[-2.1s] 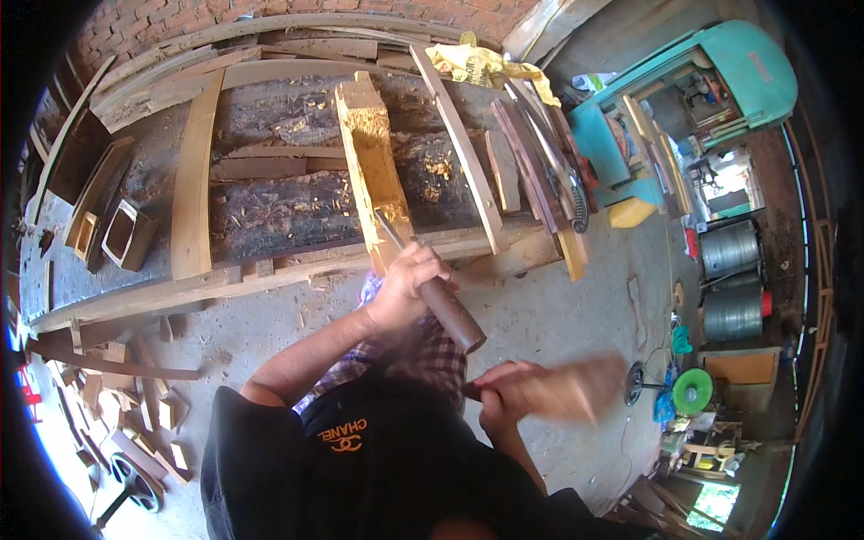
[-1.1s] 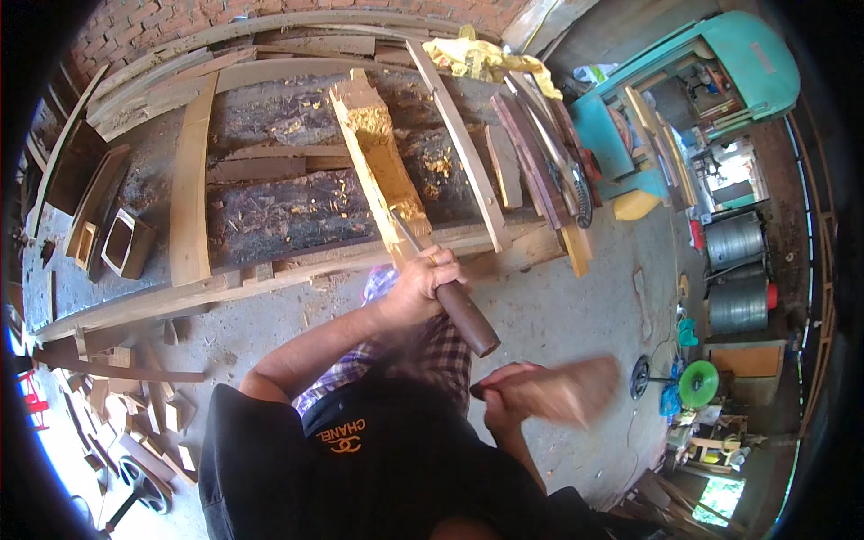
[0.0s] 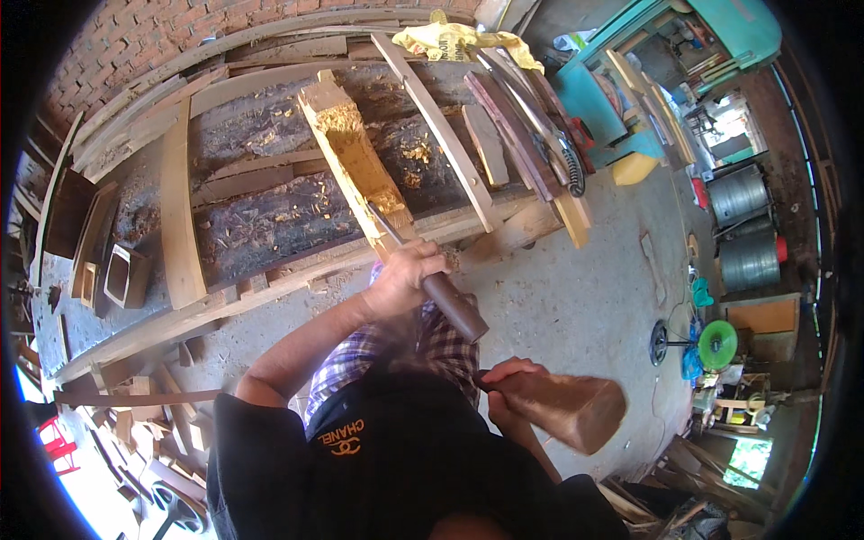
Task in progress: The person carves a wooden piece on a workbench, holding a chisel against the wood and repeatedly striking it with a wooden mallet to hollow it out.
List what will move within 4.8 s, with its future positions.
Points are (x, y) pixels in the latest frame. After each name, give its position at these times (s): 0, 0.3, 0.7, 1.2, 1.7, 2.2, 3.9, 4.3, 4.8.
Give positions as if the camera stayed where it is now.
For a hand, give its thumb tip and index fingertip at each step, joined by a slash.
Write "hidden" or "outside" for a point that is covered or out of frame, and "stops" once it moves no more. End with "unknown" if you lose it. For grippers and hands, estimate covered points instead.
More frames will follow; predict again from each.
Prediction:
wooden-handled chisel: (431, 278) (416, 260) (434, 278) (427, 273) (450, 262) (708, 232) (442, 239) (438, 251) (436, 256)
wooden mallet: (560, 406) (540, 369) (550, 364) (549, 357) (536, 325) hidden (550, 312) (600, 373) (509, 326)
left hand: (442, 286)/(442, 274) (431, 264)/(431, 252) (450, 284)/(449, 270) (431, 283)/(440, 268) (448, 278)/(473, 256) (693, 224)/(700, 211) (460, 239)/(447, 227) (458, 251)/(445, 237) (462, 257)/(444, 242)
right hand: (469, 378)/(483, 370) (479, 370)/(495, 357) (485, 382)/(518, 354) (486, 379)/(516, 348) (498, 355)/(530, 332) (555, 334)/(570, 331) (516, 358)/(534, 335) (498, 379)/(520, 353) (484, 363)/(512, 341)

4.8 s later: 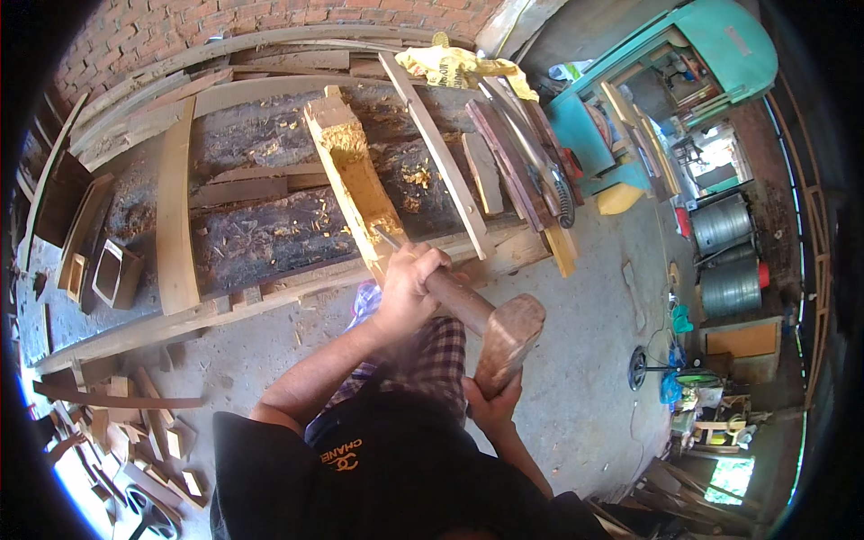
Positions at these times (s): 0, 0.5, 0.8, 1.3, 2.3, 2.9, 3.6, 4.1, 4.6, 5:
wooden mallet: (502, 351) (581, 415) (557, 364) (501, 358) (533, 360) (589, 414) (556, 413) (520, 354) (580, 421) (525, 366)
right hand: (478, 386)/(505, 365) (491, 403)/(512, 387) (488, 387)/(516, 362) (469, 389)/(492, 375) (488, 392)/(516, 368) (502, 403)/(513, 392) (510, 418)/(522, 388) (492, 385)/(499, 381) (486, 401)/(510, 380) (488, 393)/(513, 371)

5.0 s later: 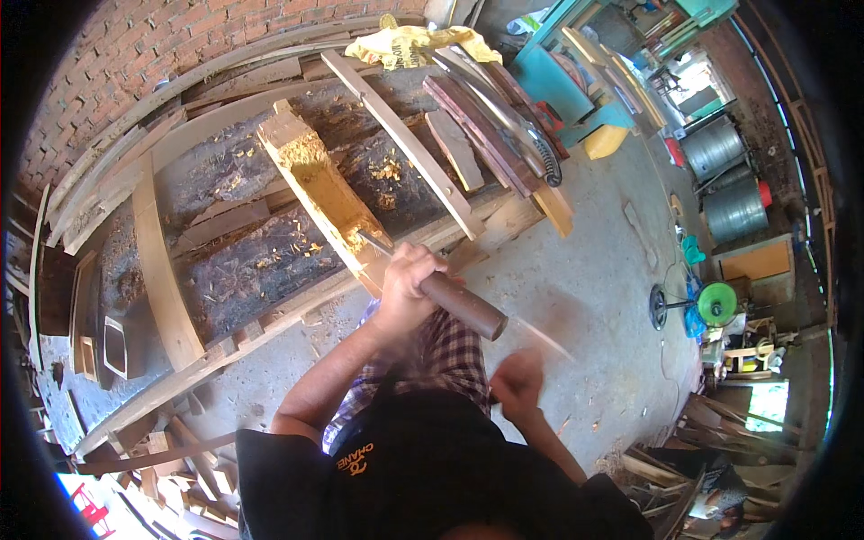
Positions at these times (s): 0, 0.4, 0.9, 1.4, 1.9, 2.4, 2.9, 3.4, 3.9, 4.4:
wooden-handled chisel: (432, 283) (432, 286) (432, 278) (428, 273) (405, 260) (381, 289) (316, 294) (317, 303) (418, 304) (429, 265)
wooden mallet: (536, 344) (510, 339) (554, 316) (525, 331) (545, 338) (460, 245) (388, 173) (379, 155) (469, 244) (617, 291)
left hand: (458, 288)/(442, 275) (452, 287)/(445, 278) (452, 281)/(442, 269) (443, 276)/(437, 266) (421, 261)/(417, 250) (407, 286)/(391, 274) (336, 270)/(337, 268) (345, 280)/(342, 274) (446, 311)/(437, 294) (468, 264)/(440, 253)
right hand: (503, 379)/(525, 352) (495, 374)/(516, 352) (506, 353)/(528, 334) (497, 366)/(515, 343) (496, 362)/(512, 349) (449, 291)/(470, 266) (383, 198)/(381, 182) (387, 197)/(387, 186) (454, 298)/(463, 280) (595, 351)/(565, 298)

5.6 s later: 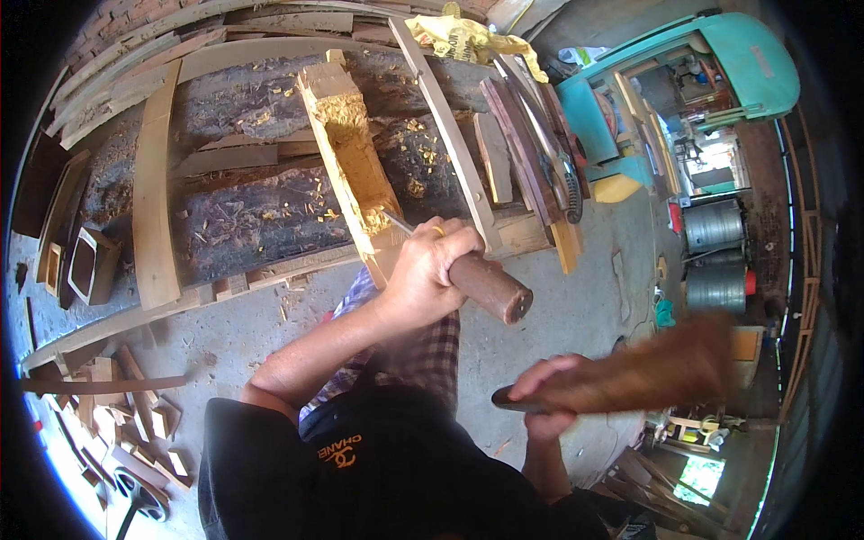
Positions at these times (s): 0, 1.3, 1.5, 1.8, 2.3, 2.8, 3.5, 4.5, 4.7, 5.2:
wooden-handled chisel: (459, 269) (457, 277) (457, 275) (458, 277) (456, 276) (435, 287) (441, 294) (424, 292) (430, 297) (433, 292)
wooden mallet: (624, 378) (583, 358) (521, 343) (539, 358) (590, 362) (529, 345) (548, 331) (497, 345) (608, 420) (494, 349)
left hand: (488, 270)/(474, 256) (487, 287)/(472, 266) (487, 288)/(472, 266) (485, 283)/(471, 265) (485, 282)/(470, 264) (444, 298)/(453, 287) (462, 306)/(464, 287) (455, 299)/(443, 285) (452, 303)/(447, 292) (448, 303)/(453, 294)
right hand: (541, 416)/(528, 383) (523, 399)/(519, 370) (495, 394)/(507, 361) (494, 403)/(506, 374) (524, 393)/(528, 369) (482, 387)/(494, 363) (528, 389)/(520, 351) (475, 405)/(484, 370) (495, 417)/(497, 389) (473, 401)/(494, 363)

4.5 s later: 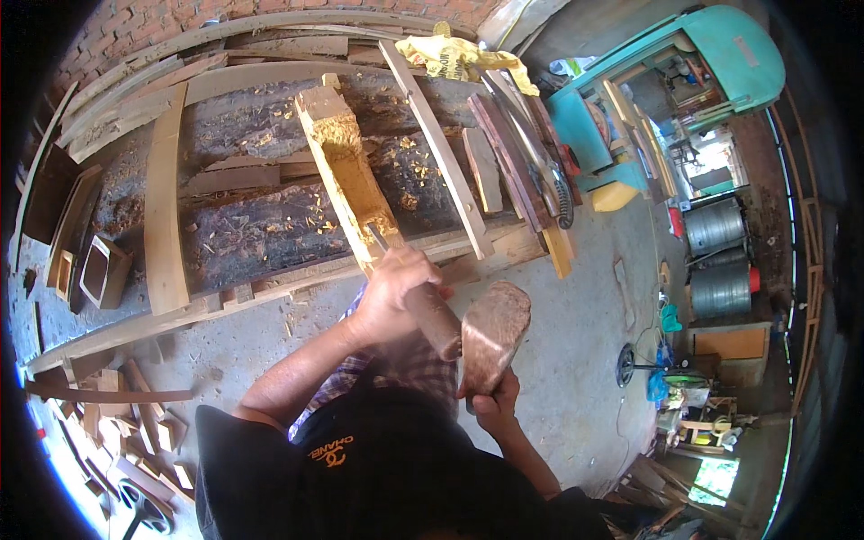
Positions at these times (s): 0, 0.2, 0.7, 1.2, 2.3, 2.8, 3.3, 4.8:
wooden-handled chisel: (416, 294) (423, 299) (426, 296) (423, 279) (438, 271) (430, 266) (451, 283) (450, 290)
wooden mallet: (489, 344) (603, 413) (488, 350) (486, 333) (616, 412) (500, 329) (585, 359) (593, 411)
left hand: (446, 300)/(433, 287) (444, 305)/(438, 294) (441, 305)/(445, 296) (437, 283)/(435, 271) (465, 280)/(449, 262) (446, 273)/(444, 257) (477, 287)/(462, 274) (464, 303)/(467, 287)
right hand: (470, 402)/(478, 369) (489, 413)/(491, 387) (468, 400)/(489, 364) (467, 387)/(486, 357) (510, 405)/(531, 373) (479, 379)/(500, 355) (518, 391)/(548, 364) (499, 400)/(518, 379)

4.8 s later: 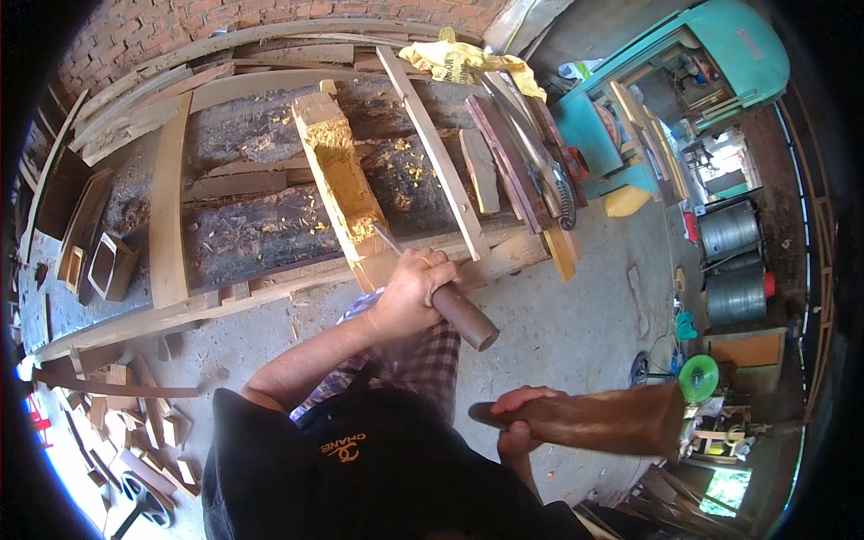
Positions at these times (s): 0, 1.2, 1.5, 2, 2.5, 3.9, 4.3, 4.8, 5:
wooden-handled chisel: (439, 290) (440, 263) (439, 282) (435, 289) (432, 298) (426, 298) (425, 293) (428, 278) (431, 279)
wooden mallet: (589, 420) (550, 360) (550, 359) (563, 363) (579, 426) (555, 381) (567, 398) (541, 393) (522, 346)
left hand: (453, 304)/(455, 286) (453, 272)/(452, 255) (453, 290)/(456, 272) (446, 299)/(453, 282) (439, 306)/(450, 297) (448, 303)/(443, 292) (442, 300)/(445, 290) (445, 287)/(447, 273) (441, 288)/(449, 275)
right hand: (489, 405)/(510, 383) (503, 386)/(524, 362) (505, 386)/(525, 363) (507, 393)/(521, 375) (477, 407)/(495, 388) (478, 408)/(505, 380) (478, 406)/(495, 392) (473, 393)/(497, 372) (477, 383)/(503, 365)

